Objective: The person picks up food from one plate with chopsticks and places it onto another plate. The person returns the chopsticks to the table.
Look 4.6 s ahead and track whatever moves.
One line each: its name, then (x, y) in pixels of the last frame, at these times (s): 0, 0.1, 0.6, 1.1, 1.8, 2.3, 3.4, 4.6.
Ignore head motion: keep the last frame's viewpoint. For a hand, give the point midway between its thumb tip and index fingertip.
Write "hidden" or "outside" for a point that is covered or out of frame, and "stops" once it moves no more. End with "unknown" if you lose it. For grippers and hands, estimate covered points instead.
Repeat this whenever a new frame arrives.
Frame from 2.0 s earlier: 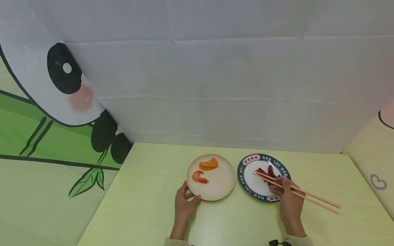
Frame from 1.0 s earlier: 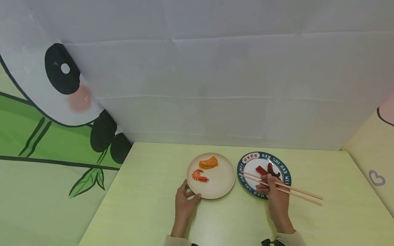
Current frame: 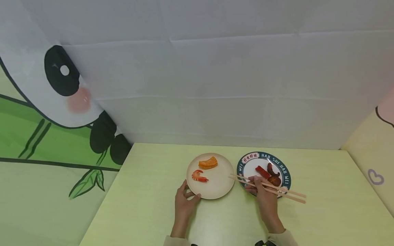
pair of wooden chopsticks: (268, 187) (267, 187) (261, 188) (254, 188) (245, 187) (240, 186) (232, 182) (226, 180)
right hand: (247, 176) (246, 177) (240, 179) (234, 179) (225, 178) (221, 178) (213, 175) (207, 175)

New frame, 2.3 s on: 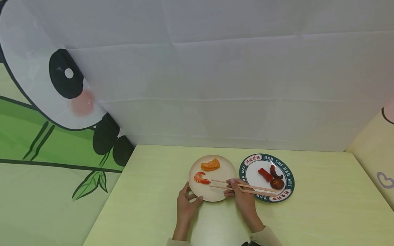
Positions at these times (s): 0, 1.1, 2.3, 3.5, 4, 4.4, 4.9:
pair of wooden chopsticks: (243, 188) (234, 184) (228, 182) (226, 184) (233, 183) (236, 184) (242, 184)
orange-red shrimp: (201, 179) (201, 179) (201, 179) (201, 182) (203, 181) (205, 181) (209, 179)
right hand: (223, 180) (214, 177) (209, 176) (207, 179) (215, 178) (219, 177) (224, 177)

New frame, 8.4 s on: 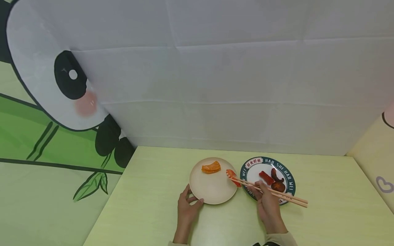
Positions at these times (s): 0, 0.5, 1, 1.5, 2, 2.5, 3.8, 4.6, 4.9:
pair of wooden chopsticks: (268, 191) (275, 192) (280, 192) (285, 194) (290, 196) (295, 197) (299, 202) (302, 204) (302, 205)
orange-red shrimp: (233, 178) (239, 176) (244, 175) (249, 175) (253, 175) (256, 176) (260, 181) stops
right hand: (253, 179) (258, 178) (263, 178) (268, 179) (272, 179) (276, 181) (281, 185) (282, 188) (282, 188)

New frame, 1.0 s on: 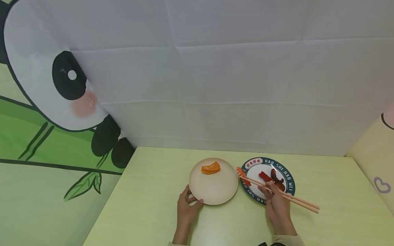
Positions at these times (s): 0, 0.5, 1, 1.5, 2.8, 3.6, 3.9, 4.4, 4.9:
pair of wooden chopsticks: (280, 193) (285, 194) (290, 196) (295, 197) (299, 202) (302, 205) (302, 206) stops
orange-red shrimp: (243, 176) (249, 176) (253, 176) (256, 176) (259, 181) (261, 183) (261, 184) (262, 185) (262, 187)
right hand: (263, 179) (268, 179) (272, 180) (275, 181) (280, 186) (281, 188) stops

